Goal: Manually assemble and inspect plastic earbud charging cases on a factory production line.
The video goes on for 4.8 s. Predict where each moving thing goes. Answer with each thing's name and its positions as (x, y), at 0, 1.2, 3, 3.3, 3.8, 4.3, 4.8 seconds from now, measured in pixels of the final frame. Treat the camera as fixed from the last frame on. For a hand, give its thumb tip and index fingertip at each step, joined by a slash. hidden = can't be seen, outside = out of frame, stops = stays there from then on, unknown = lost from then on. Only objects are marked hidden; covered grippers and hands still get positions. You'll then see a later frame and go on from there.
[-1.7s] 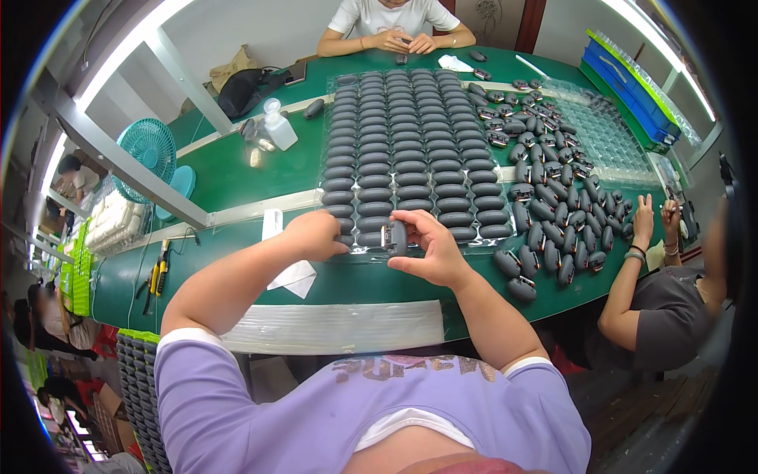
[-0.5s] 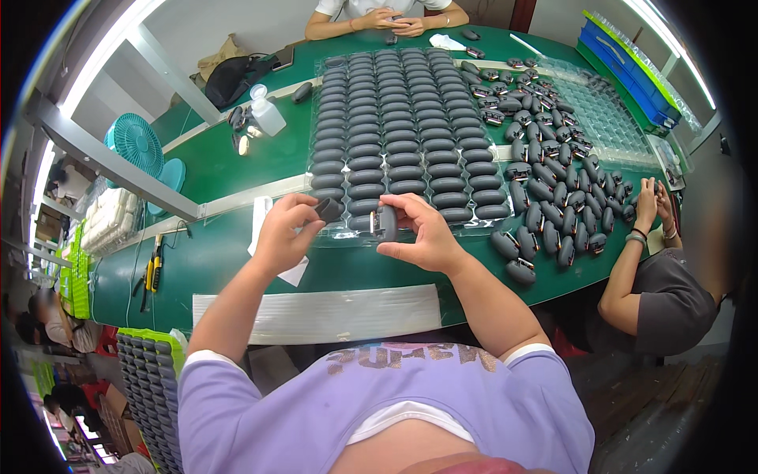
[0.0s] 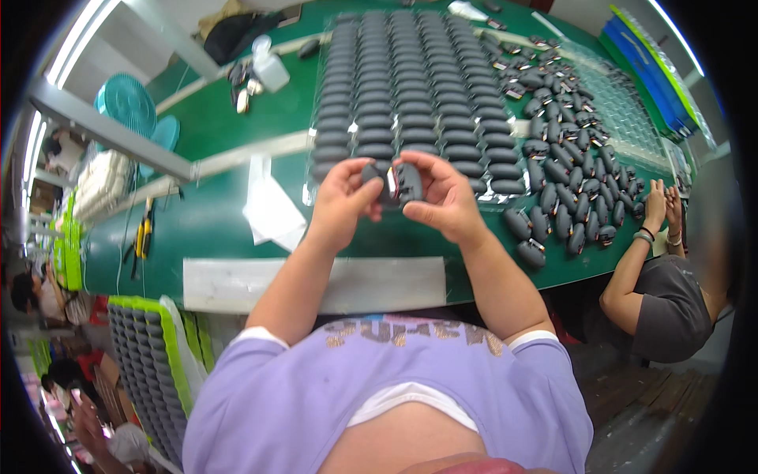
dark gray charging case lid and inner assembly: (407, 184) (404, 196) (405, 201) (403, 202) (404, 203) (408, 195) (409, 197)
dark gray charging case bottom shell: (377, 178) (384, 200) (382, 204) (380, 205) (385, 207) (388, 199) (389, 201)
left hand: (377, 182)/(371, 162) (372, 199)/(379, 179) (376, 207)/(379, 179) (379, 206)/(385, 178) (379, 210)/(383, 185) (390, 223)/(384, 171) (384, 214)/(385, 176)
right hand: (407, 211)/(404, 155) (402, 232)/(396, 167) (403, 235)/(396, 171) (400, 235)/(397, 173) (400, 237)/(396, 173) (401, 231)/(400, 165) (406, 232)/(399, 168)

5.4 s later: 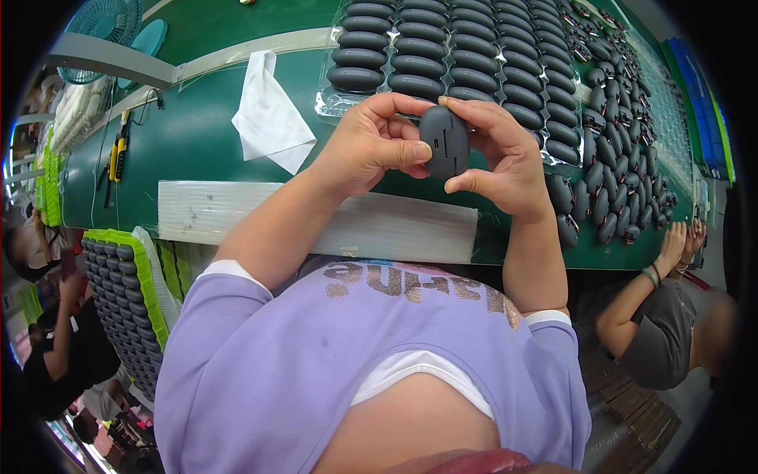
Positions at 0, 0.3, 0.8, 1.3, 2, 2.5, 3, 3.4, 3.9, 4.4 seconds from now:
dark gray charging case lid and inner assembly: (458, 142) (448, 144) (440, 111) (443, 116) (481, 155) (455, 168) (447, 137) (453, 126) (452, 119) (441, 123)
dark gray charging case bottom shell: (432, 140) (424, 141) (438, 131) (443, 137) (468, 145) (444, 165) (440, 146) (436, 132) (438, 143) (438, 138)
left hand: (426, 147)/(429, 110) (450, 158)/(441, 116) (429, 126)/(440, 101) (440, 156)/(432, 102) (462, 176)/(454, 141) (483, 212)/(472, 112) (457, 173)/(444, 119) (439, 151)/(436, 110) (436, 156)/(426, 89) (426, 128)/(427, 121)
right hand: (446, 184)/(449, 105) (431, 150)/(429, 125) (445, 150)/(455, 100) (448, 161)/(455, 100) (543, 108)/(483, 130) (485, 97)/(441, 136) (461, 113)/(447, 118) (448, 137)/(441, 108) (479, 106)/(465, 104) (453, 129)/(446, 116)

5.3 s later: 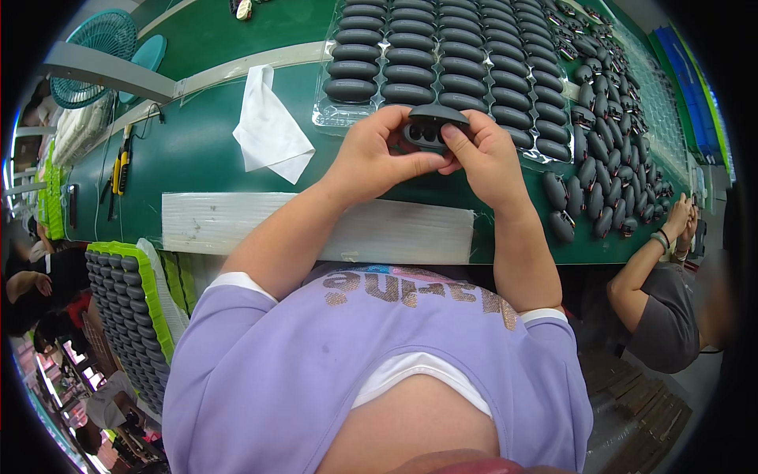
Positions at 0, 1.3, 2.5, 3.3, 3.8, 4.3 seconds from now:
dark gray charging case lid and inner assembly: (436, 120) (356, 105) (343, 102) stops
dark gray charging case bottom shell: (423, 145) (355, 115) (342, 110) stops
dark gray charging case lid and inner assembly: hidden hidden (423, 117) (432, 135) (427, 141) (438, 126)
left hand: (439, 156)/(430, 129) (339, 95)/(339, 88) (419, 135)/(413, 115) (418, 155)/(416, 126) (410, 126)/(416, 118) (402, 111)/(398, 98)
right hand: (444, 130)/(437, 120) (539, 184)/(549, 177) (434, 130)/(427, 107) (456, 130)/(437, 112) (444, 151)/(428, 126) (432, 160)/(437, 92)

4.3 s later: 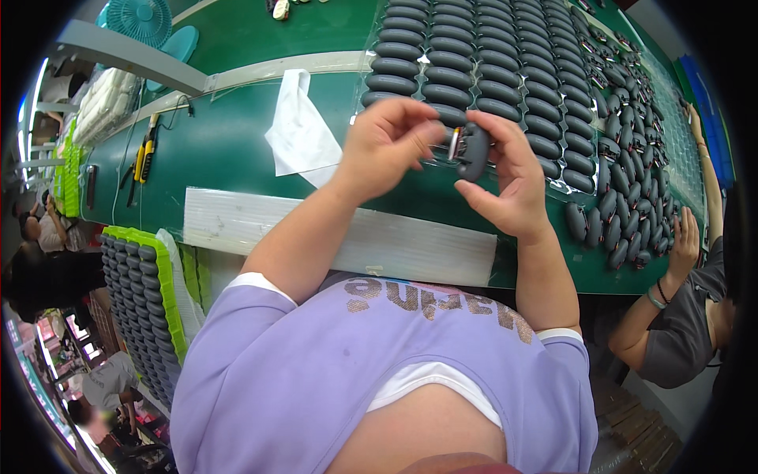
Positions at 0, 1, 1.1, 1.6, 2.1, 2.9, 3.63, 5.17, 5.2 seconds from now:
dark gray charging case lid and inner assembly: (471, 150) (476, 133) (476, 132) (489, 134) (475, 160) (479, 148) (477, 150) (477, 162) (477, 162)
dark gray charging case bottom shell: (391, 84) (399, 102) (399, 100) (430, 90) (436, 139) (448, 141) (446, 144) (455, 160) (454, 161)
left hand: (438, 132)/(433, 118) (381, 98)/(387, 89) (379, 100)/(385, 89) (412, 101)/(415, 79) (436, 130)/(453, 115) (458, 185)/(450, 104) (456, 188)/(451, 106) (458, 200)/(459, 124) (457, 201)/(458, 124)
right hand: (463, 184)/(473, 118) (468, 160)/(480, 102) (468, 156)/(481, 100) (482, 166)/(485, 98) (479, 200)/(472, 115) (469, 193)/(480, 108) (470, 195)/(477, 110) (468, 204)/(474, 124) (467, 204)/(473, 124)

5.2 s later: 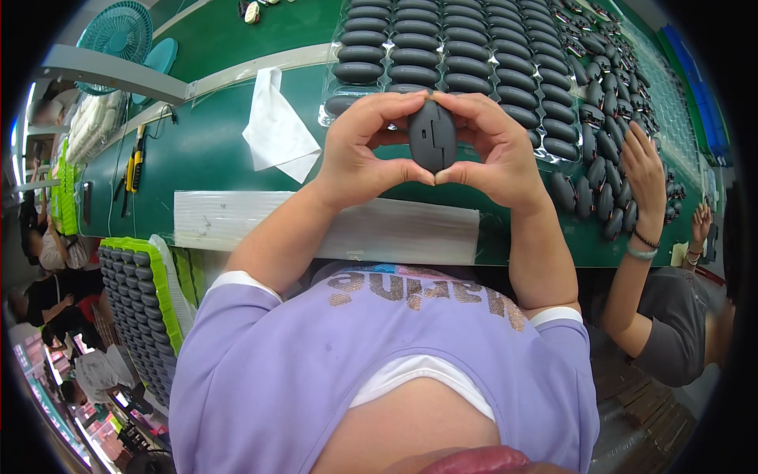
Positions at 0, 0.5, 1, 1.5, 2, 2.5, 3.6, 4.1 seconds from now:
dark gray charging case lid and inner assembly: (445, 135) (431, 102) (480, 153) (464, 164) (433, 127) (436, 125) (442, 109) (432, 119)
dark gray charging case bottom shell: (420, 135) (429, 120) (463, 143) (450, 163) (425, 140) (432, 152) (428, 133) (428, 135)
left hand: (430, 176)/(422, 99) (423, 131)/(414, 89) (459, 181)/(451, 139) (484, 204)/(464, 115) (447, 148)/(433, 103) (442, 165)/(430, 101) (436, 142)/(426, 120) (433, 146)/(423, 128)
right hand: (440, 179)/(438, 97) (439, 137)/(438, 92) (523, 94)/(469, 117) (490, 93)/(444, 133) (437, 132)/(433, 111) (449, 116)/(439, 117) (449, 120)/(441, 102) (448, 131)/(439, 105)

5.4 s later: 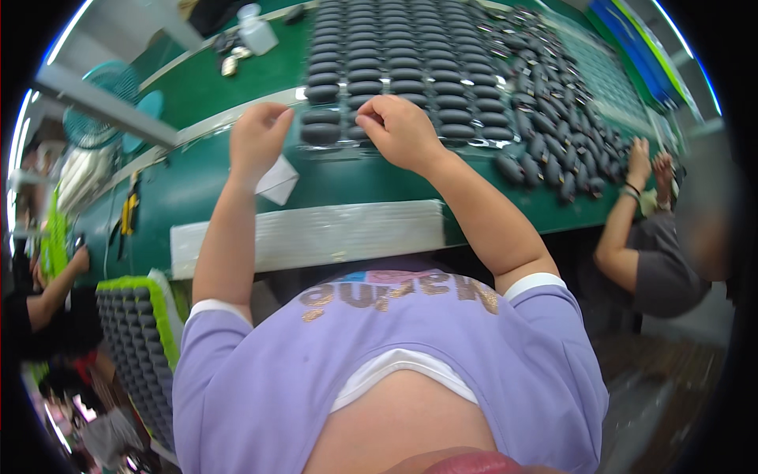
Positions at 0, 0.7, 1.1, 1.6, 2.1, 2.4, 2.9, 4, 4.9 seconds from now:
dark gray charging case lid and inner assembly: hidden (434, 154) (375, 134) (380, 142) (380, 141) (379, 141) (384, 141) (385, 129) (393, 132)
dark gray charging case bottom shell: (322, 92) (322, 92) (322, 92) (322, 92) (322, 92) (322, 92) (322, 92) (332, 90) (366, 135)
left hand: (290, 114)/(285, 112) (424, 166)/(421, 151) (374, 154)/(369, 134) (378, 169)/(373, 141) (378, 165)/(371, 146) (374, 157)/(368, 145) (372, 157)/(362, 130) (326, 89)/(327, 76) (370, 154)/(365, 110)
right hand: (366, 121)/(368, 116) (439, 153)/(432, 141) (388, 115)/(378, 113) (400, 127)/(388, 120) (402, 123)/(390, 120) (387, 153)/(380, 127) (384, 167)/(378, 124) (382, 156)/(384, 104) (391, 158)/(388, 105)

